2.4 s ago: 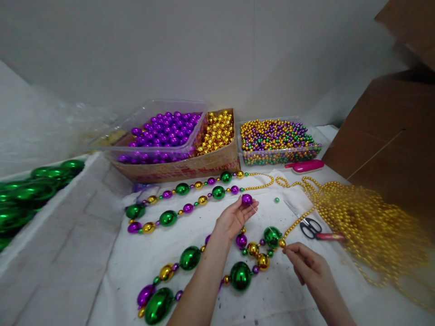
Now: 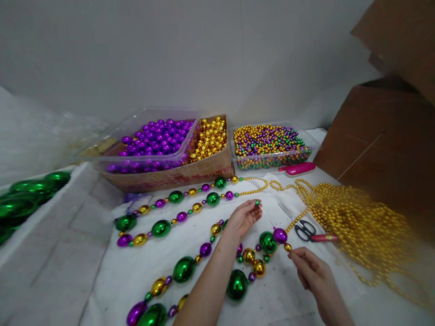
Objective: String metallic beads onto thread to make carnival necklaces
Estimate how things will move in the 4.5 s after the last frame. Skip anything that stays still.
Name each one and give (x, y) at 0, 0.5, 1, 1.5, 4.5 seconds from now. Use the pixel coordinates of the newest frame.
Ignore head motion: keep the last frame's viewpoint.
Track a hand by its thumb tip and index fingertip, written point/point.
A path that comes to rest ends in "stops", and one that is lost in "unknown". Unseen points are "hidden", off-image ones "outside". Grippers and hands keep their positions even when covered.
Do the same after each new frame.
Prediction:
small gold bead: (287, 247) (288, 247) (282, 236) hidden hidden
round purple bead: (279, 236) (280, 236) (276, 225) (260, 214) hidden
small green bead: (257, 202) (258, 203) (269, 214) (258, 206) hidden
thin beading needle: (272, 225) (270, 222) (272, 219) (249, 186) hidden
left hand: (256, 203)/(258, 202) (257, 204)/(258, 203) (267, 212)/(270, 211) (256, 196)/(258, 198) unknown
right hand: (291, 253)/(290, 263) (291, 253)/(289, 263) (279, 237)/(282, 235) (266, 211)/(262, 204) unknown

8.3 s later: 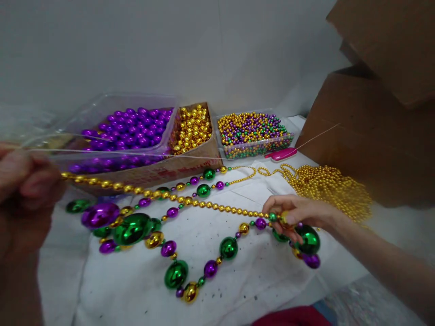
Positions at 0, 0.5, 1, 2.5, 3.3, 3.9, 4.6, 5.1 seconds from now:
necklace of large green, purple and gold beads: (204, 244) (189, 260) (224, 262) (237, 261) (236, 261) (239, 257) (230, 262) (232, 264)
round purple bead: hidden hidden hidden (210, 238) (210, 242) (210, 243) (210, 247) hidden
small green bead: hidden hidden hidden (207, 237) (208, 242) (209, 242) (211, 248) hidden
black-handled scissors: (288, 210) (288, 210) hidden (277, 235) (246, 216) (280, 200) (282, 205) (282, 205)
right hand: (283, 225)/(263, 217) outside/(314, 289) (283, 228)/(267, 213) (288, 233)/(271, 241) (248, 215)/(239, 223) (284, 204)/(282, 202) (257, 198)/(253, 200) (220, 233)/(224, 230)

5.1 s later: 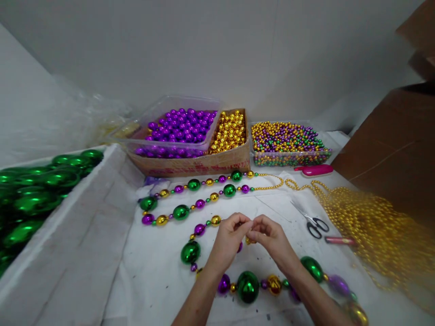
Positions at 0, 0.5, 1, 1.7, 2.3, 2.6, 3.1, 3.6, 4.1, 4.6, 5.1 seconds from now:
left hand: (254, 223)/(252, 229) (259, 227)/(256, 232) (263, 235)/(261, 241) (259, 245)/(264, 249) (265, 245)/(263, 246) (266, 251)/(267, 248) (261, 237)/(260, 246) (258, 231)/(258, 239) (267, 253)/(269, 240) (264, 242)/(265, 251) (260, 235)/(257, 244)
right hand: (246, 233)/(249, 231) (268, 251)/(265, 257) (261, 241)/(264, 250) (269, 242)/(268, 247) (269, 247)/(266, 253) (268, 252)/(271, 258) (266, 247)/(269, 254) (267, 254)/(263, 258) (269, 244)/(271, 250) (266, 243)/(269, 248) (270, 251)/(268, 258)

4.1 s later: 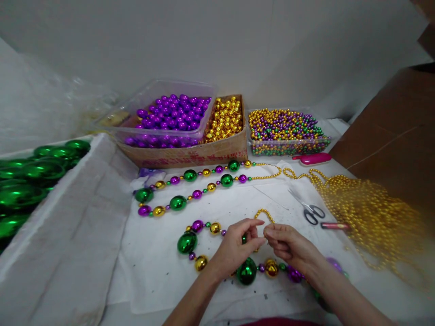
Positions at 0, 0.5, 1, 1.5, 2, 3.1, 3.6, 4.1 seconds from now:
necklace of large green, purple and gold beads: (253, 256) (254, 257) (254, 258) (255, 257) (255, 258) (258, 264) (258, 250) (257, 238)
small green bead: hidden hidden (240, 244) hidden hidden (247, 250) hidden hidden
left hand: (264, 240)/(266, 228) (261, 229)/(262, 238) (257, 224)/(254, 232) (254, 228)/(255, 239) (247, 233)/(251, 242) (223, 237)/(224, 256) unknown
right hand: (266, 232)/(269, 237) (263, 230)/(266, 236) (267, 238)/(265, 245) (255, 223)/(248, 225) (269, 219)/(272, 225) (263, 221)/(268, 229) unknown

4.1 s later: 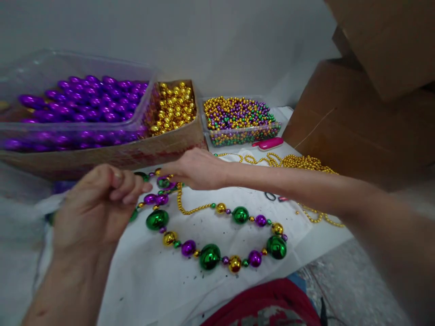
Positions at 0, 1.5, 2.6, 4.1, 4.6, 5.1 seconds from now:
necklace of large green, purple and gold beads: (214, 231) (222, 239) (219, 243) (213, 229) (207, 232) (199, 236)
round purple bead: hidden (182, 215) (197, 217) hidden hidden hidden
small green bead: hidden (178, 210) (196, 222) hidden hidden hidden
left hand: (115, 163)/(115, 188) (178, 204)/(184, 209) (194, 233)/(198, 242) (166, 187)/(167, 187) unknown
right hand: (171, 178)/(167, 180) (188, 198)/(188, 204) (206, 225)/(206, 231) (268, 234)/(270, 229) (273, 211)/(270, 208) (268, 268)/(248, 272)

